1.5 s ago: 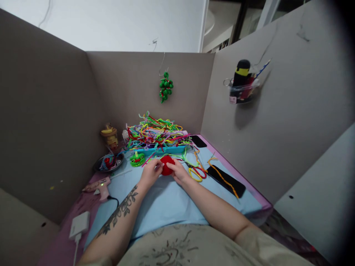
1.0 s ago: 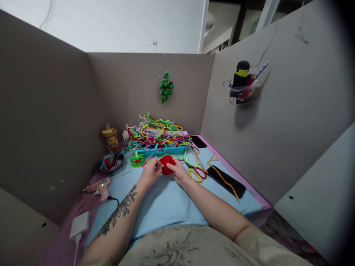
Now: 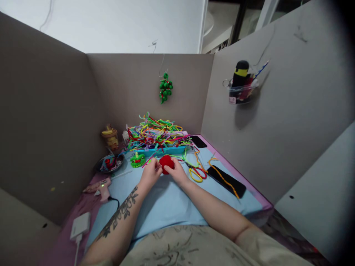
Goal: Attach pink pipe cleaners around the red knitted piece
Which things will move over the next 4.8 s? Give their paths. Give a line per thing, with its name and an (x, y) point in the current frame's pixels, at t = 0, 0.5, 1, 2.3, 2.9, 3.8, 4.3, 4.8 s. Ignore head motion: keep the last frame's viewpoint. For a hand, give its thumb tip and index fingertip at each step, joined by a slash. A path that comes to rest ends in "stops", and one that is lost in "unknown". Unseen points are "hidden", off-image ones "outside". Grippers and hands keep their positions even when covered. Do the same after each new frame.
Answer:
left hand: (160, 168)/(159, 168) (163, 167)/(158, 166) (162, 166)/(159, 166) (162, 164)/(156, 163) (162, 166)/(161, 164) (164, 165)/(163, 164) (155, 157)/(155, 158) (160, 162)/(161, 162)

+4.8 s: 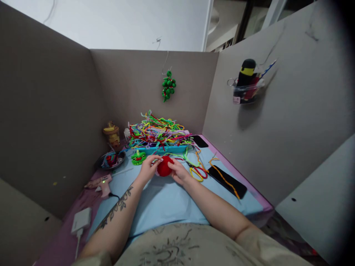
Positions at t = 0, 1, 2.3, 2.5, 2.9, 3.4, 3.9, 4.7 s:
red knitted piece: (165, 166) (167, 166) (170, 162) (170, 162) (169, 162) stops
pale pink pipe cleaner: (159, 160) (162, 164) (166, 157) (166, 161) (164, 162) (163, 164) hidden hidden
left hand: (161, 160)/(162, 160) (161, 165)/(165, 167) (162, 160)/(162, 158) (164, 161)/(163, 156) (166, 164)/(167, 162) (163, 163)/(166, 164) (161, 164)/(166, 165) (162, 164)/(161, 166)

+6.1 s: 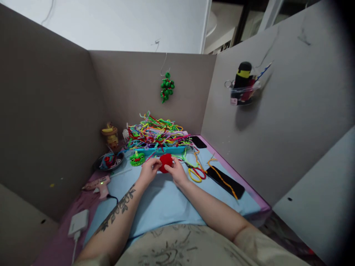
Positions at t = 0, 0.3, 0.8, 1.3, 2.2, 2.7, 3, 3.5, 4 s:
red knitted piece: (166, 163) (165, 163) (165, 164) (164, 164) (165, 164) (164, 165) (164, 164) (160, 162) (165, 170)
pale pink pipe cleaner: (159, 166) (157, 166) (157, 166) (157, 165) (158, 165) (156, 164) (159, 161) (158, 159) (164, 164)
left hand: (159, 165)/(161, 165) (159, 164)/(160, 164) (160, 163)/(160, 163) (160, 163)/(159, 163) (158, 166)/(161, 168) (158, 164)/(159, 165) (158, 161)/(158, 158) (159, 162)/(157, 157) (166, 167)/(164, 160)

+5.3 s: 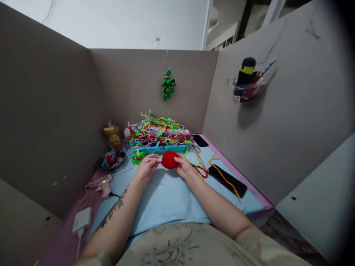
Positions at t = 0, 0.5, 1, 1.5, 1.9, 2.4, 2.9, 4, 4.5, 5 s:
red knitted piece: (170, 160) (168, 164) (165, 176) stops
pale pink pipe cleaner: (159, 160) (157, 161) (164, 165) (165, 166) (166, 165) (166, 164) (166, 164) (165, 165) (165, 167) (166, 170)
left hand: (158, 158)/(156, 155) (155, 156)/(151, 155) (166, 166)/(167, 165) (167, 170)/(168, 168) (167, 166)/(167, 167) (166, 166)/(167, 165) (167, 166)/(168, 167) (165, 165)/(166, 166) (164, 168)/(166, 169) (165, 171)/(167, 172)
right hand: (174, 158)/(177, 154) (173, 161)/(171, 158) (167, 167)/(161, 164) (166, 166)/(163, 165) (168, 165)/(165, 163) (167, 165)/(166, 166) (168, 164)/(167, 168) (166, 167)/(165, 169) stops

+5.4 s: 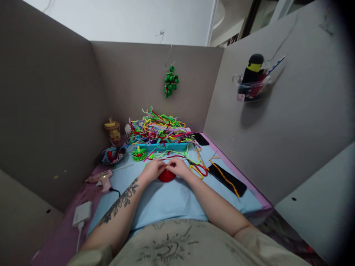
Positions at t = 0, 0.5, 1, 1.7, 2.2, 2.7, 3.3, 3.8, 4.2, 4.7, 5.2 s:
left hand: (165, 168)/(167, 168) (159, 166)/(159, 164) (160, 167)/(159, 167) (162, 167)/(161, 168) (160, 168)/(162, 168) (156, 169)/(163, 168) (159, 169)/(163, 169) stops

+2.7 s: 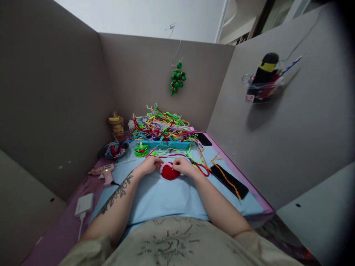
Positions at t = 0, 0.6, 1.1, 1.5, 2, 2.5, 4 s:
right hand: (175, 168)/(174, 169) (174, 168)/(174, 169) (174, 168)/(174, 169) (173, 168)/(171, 165) (172, 167)/(170, 166) (170, 167)/(170, 166) (171, 169)/(168, 165)

